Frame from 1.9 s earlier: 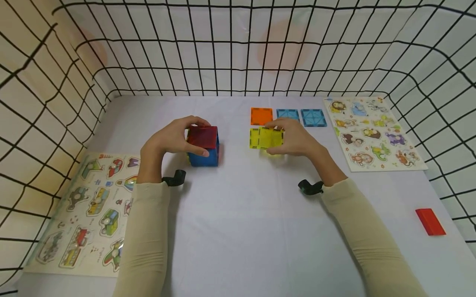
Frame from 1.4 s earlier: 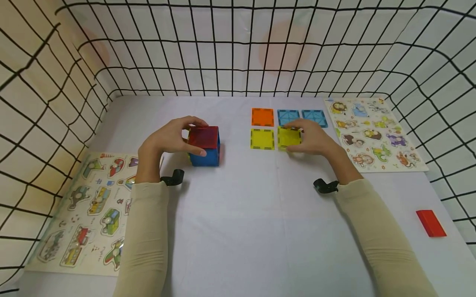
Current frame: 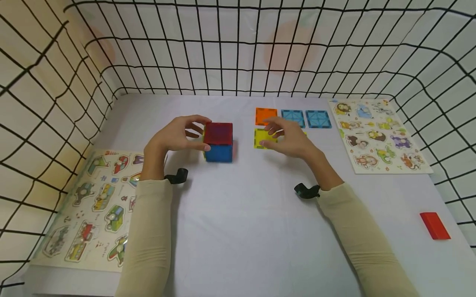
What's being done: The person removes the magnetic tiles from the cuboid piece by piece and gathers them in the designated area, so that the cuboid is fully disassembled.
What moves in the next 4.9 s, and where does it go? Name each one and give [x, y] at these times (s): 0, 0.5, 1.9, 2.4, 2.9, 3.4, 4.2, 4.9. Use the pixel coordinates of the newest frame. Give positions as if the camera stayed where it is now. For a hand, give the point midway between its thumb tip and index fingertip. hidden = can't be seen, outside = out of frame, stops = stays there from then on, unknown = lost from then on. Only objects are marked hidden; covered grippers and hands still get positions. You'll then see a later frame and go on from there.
red square magnetic tile: [218, 134] [223, 128] [224, 128] [225, 126] [238, 125] [267, 127] [314, 132] [326, 140]
right hand: [266, 134] [247, 131] [233, 130] [234, 128] [247, 125] [276, 129] [322, 133] [332, 140]

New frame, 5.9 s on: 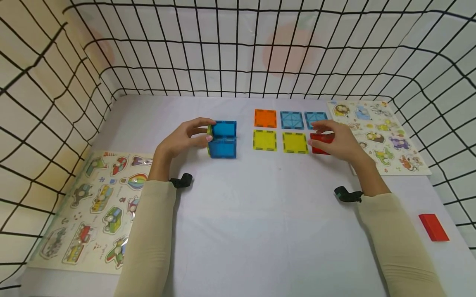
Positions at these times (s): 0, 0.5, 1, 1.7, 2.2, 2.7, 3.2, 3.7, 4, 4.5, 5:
blue square magnetic tile: [223, 148] [226, 147] [226, 146] [226, 146] [226, 147] [226, 147] [227, 148] [232, 147] [243, 146] [260, 152] [265, 161]
right hand: [313, 134] [279, 136] [253, 139] [242, 142] [235, 143] [233, 144] [235, 145] [243, 143] [253, 142] [269, 147] [272, 156]

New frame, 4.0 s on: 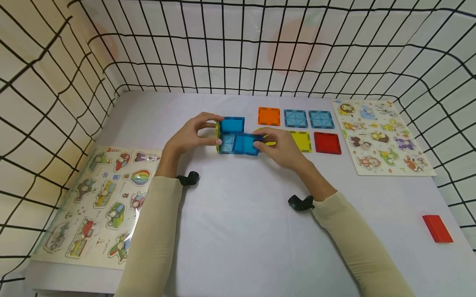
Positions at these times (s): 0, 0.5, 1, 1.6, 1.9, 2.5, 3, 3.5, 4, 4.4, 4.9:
blue square magnetic tile: [247, 144] [263, 150] [268, 159] [267, 164] stops
right hand: [257, 140] [273, 145] [275, 154] [273, 165] [275, 166] [276, 151] [263, 131] [254, 127] [248, 126] [245, 125] [243, 127]

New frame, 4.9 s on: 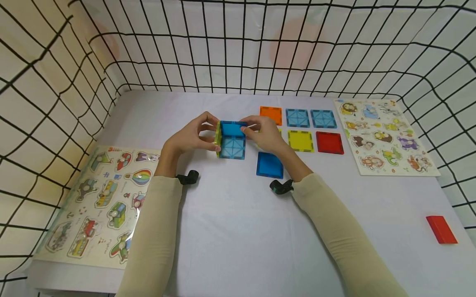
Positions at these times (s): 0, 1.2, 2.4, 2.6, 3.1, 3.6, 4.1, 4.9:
blue square magnetic tile: [234, 130] [249, 124] [299, 143] [302, 147] [306, 159] [305, 161] [304, 167] [304, 167]
right hand: [244, 126] [262, 122] [311, 138] [315, 141] [316, 150] [312, 163] [312, 168] [310, 150]

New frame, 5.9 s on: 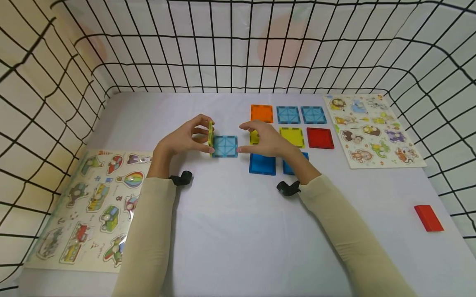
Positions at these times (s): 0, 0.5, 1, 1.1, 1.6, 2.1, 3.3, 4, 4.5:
light blue patterned magnetic tile: [225, 146] [225, 146] [225, 146] [225, 146] [224, 147] [226, 148] [272, 144] [306, 150] [322, 155]
right hand: [243, 138] [233, 142] [225, 146] [224, 147] [223, 148] [225, 150] [270, 145] [303, 151] [318, 156]

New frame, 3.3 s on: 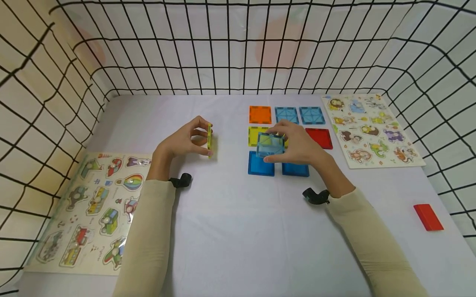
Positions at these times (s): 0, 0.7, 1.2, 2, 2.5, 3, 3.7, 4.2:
light blue patterned magnetic tile: [271, 145] [304, 150] [320, 156] [324, 165] [326, 165] stops
yellow square magnetic tile: [210, 138] [210, 138] [210, 138] [211, 139] [217, 136] [235, 150] [258, 190] [259, 196]
left hand: [214, 142] [215, 142] [215, 143] [215, 142] [224, 137] [244, 153] [266, 192] [267, 198]
right hand: [268, 146] [301, 152] [316, 157] [320, 165] [321, 166] [322, 166] stops

